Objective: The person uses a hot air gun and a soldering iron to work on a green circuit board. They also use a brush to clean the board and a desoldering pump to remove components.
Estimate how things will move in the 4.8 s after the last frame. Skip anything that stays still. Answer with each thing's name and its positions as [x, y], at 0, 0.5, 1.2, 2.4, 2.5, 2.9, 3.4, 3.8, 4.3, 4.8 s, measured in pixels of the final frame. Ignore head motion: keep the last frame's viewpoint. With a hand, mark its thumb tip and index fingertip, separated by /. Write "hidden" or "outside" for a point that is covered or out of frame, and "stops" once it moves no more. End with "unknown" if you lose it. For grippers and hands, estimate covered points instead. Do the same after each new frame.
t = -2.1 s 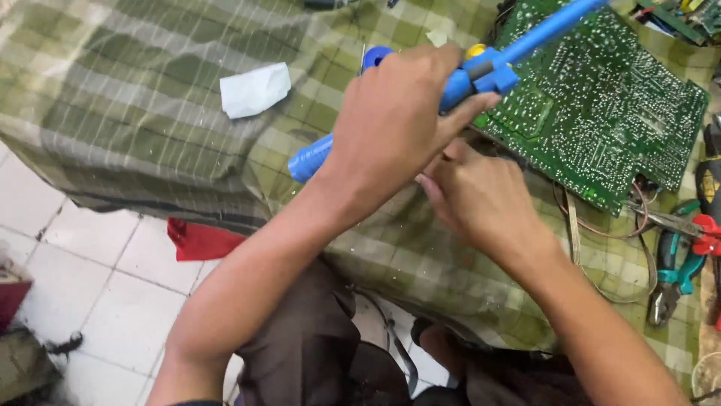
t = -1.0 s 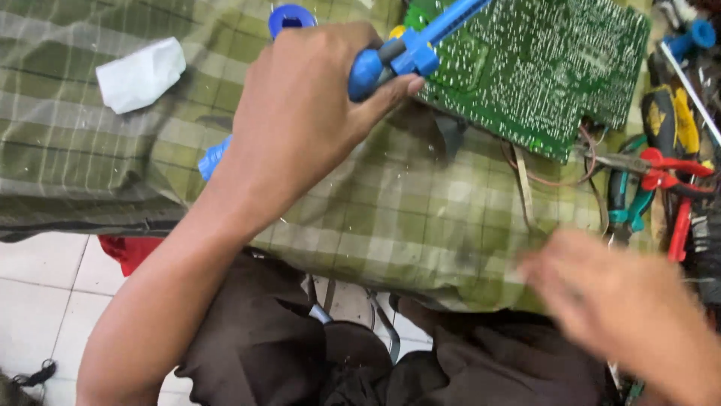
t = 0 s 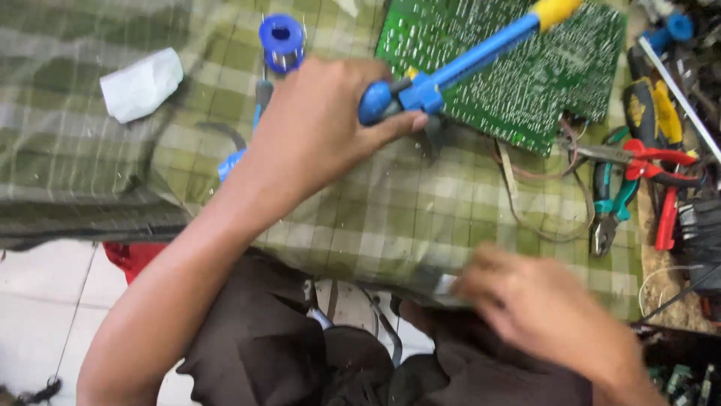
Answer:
blue desoldering pump: [377, 101] [416, 148] [333, 89] [313, 100] [328, 107] [358, 129] [410, 157] [425, 183] [433, 200] [505, 181]
small black brush: [446, 284] [507, 188] stops
left hand: [421, 121]/[368, 118] [442, 173]/[412, 149] outside unknown
right hand: [482, 290]/[467, 282] [496, 204]/[510, 133] [508, 198]/[513, 174] [516, 209]/[519, 179] [508, 213]/[507, 182] [483, 225]/[477, 207] [465, 226]/[467, 206] [472, 239]/[462, 253] [459, 250]/[438, 242] [539, 220]/[554, 165]

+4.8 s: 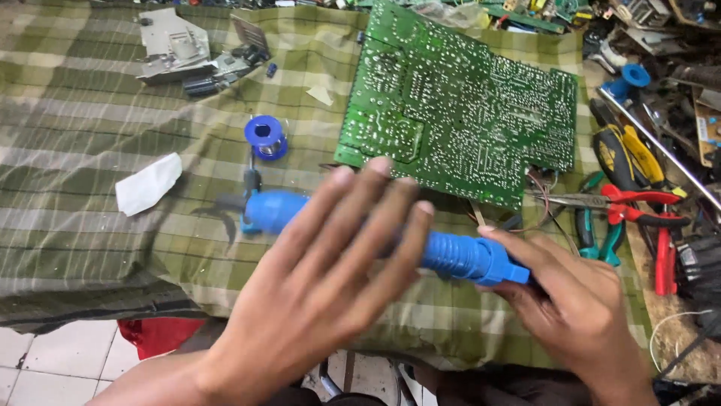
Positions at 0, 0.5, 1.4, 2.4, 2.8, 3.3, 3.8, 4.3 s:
blue desoldering pump: [434, 250] [395, 288] [380, 295] [373, 296] [377, 304] [379, 297] [379, 303] [387, 298]
left hand: [394, 242]/[433, 211] [337, 266]/[346, 284] [335, 274]/[335, 291] [323, 293]/[331, 291] [330, 283]/[332, 304] [333, 275]/[336, 294] [336, 273]/[337, 293] [342, 282]/[347, 292]
right hand: [484, 282]/[487, 230] [450, 296]/[436, 265] [419, 306]/[416, 273] [394, 320]/[398, 273] [398, 324]/[401, 284] [396, 324]/[399, 285] [394, 330]/[406, 288] [401, 332]/[412, 285]

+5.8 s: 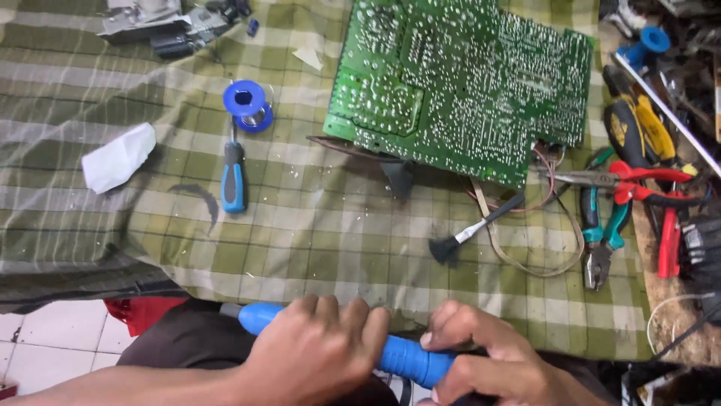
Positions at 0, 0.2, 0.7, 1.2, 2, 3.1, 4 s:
blue desoldering pump: [400, 356] [402, 339] [336, 107] [375, 84] outside [383, 17] [321, 22]
large green circuit board: [456, 85] [456, 85] [456, 85] [474, 85] [470, 100] stops
orange soldering iron: hidden hidden outside outside outside hidden [529, 166]
left hand: [364, 319]/[358, 338] [360, 309]/[360, 312] [335, 152]/[326, 145] [375, 139]/[354, 119] unknown
right hand: outside/[447, 398] [445, 391]/[447, 367] [540, 184]/[545, 165] [526, 185]/[534, 199] outside outside [552, 166]/[558, 167]

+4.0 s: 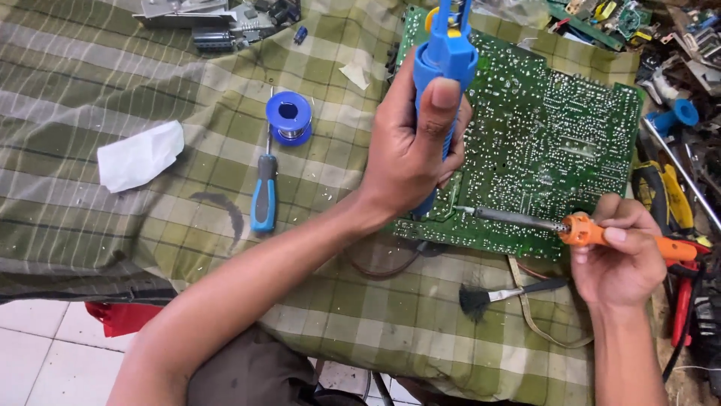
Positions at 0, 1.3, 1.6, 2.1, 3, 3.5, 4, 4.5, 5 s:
blue desoldering pump: [439, 73] [443, 107] [453, 125] [433, 109] [443, 96] [438, 99] [418, 106] [415, 105] [419, 112]
orange soldering iron: [584, 230] [586, 259] [576, 268] [559, 283] [554, 284] [556, 285] [556, 283] [551, 289] [551, 290]
left hand: [450, 97]/[463, 78] [447, 142]/[462, 115] [463, 165]/[464, 142] [447, 145]/[449, 125] [416, 115]/[449, 92] [439, 101]/[457, 70] [396, 125]/[436, 93] [403, 124]/[425, 87] [388, 124]/[429, 94]
right hand: [609, 234]/[614, 236] [607, 264]/[623, 274] [600, 276]/[614, 283] [578, 294]/[591, 296] [577, 299]/[587, 302] [579, 301]/[587, 302] [578, 298]/[589, 301] [574, 302]/[584, 306] [576, 306]/[583, 305]

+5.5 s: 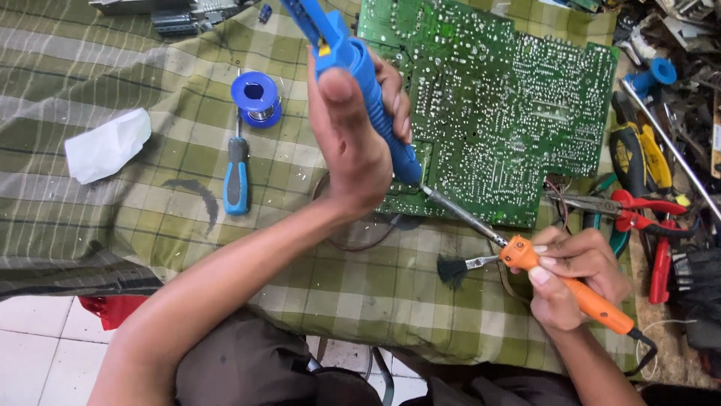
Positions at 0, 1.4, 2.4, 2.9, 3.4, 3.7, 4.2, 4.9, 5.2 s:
blue desoldering pump: [360, 79] [427, 365] hidden [403, 42] [407, 43] [409, 48] [400, 50] [402, 56] [384, 67]
orange soldering iron: [520, 254] [715, 351] outside [499, 318] [469, 297] [466, 294] [456, 300] [449, 301] [450, 300]
left hand: [337, 89]/[376, 66] [385, 339]/[380, 354] unknown
right hand: [542, 265]/[553, 270] outside outside [514, 361]/[529, 352] [480, 326]/[490, 327] [478, 324]/[485, 325] [463, 333]/[472, 330] [451, 331]/[458, 332] [455, 330]/[461, 329]

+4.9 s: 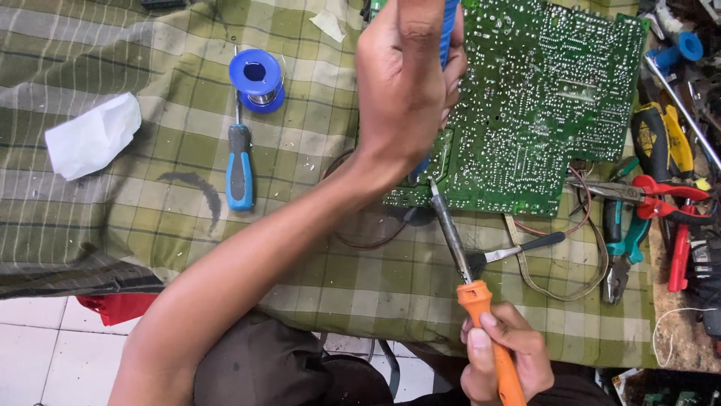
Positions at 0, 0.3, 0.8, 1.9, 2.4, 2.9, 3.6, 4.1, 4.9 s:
blue desoldering pump: [449, 28] [431, 41] [418, 46] [478, 15] [457, 261] outside outside [587, 11] [432, 9]
orange soldering iron: [475, 298] [476, 296] [476, 296] [522, 312] outside outside outside outside [508, 287]
left hand: [429, 19]/[456, 45] [400, 16]/[452, 51] [382, 15]/[442, 47] unknown
right hand: [480, 329]/[486, 330] [484, 327]/[489, 326] [483, 326]/[488, 327] [528, 350]/[538, 344] outside outside outside outside [527, 325]/[535, 321]

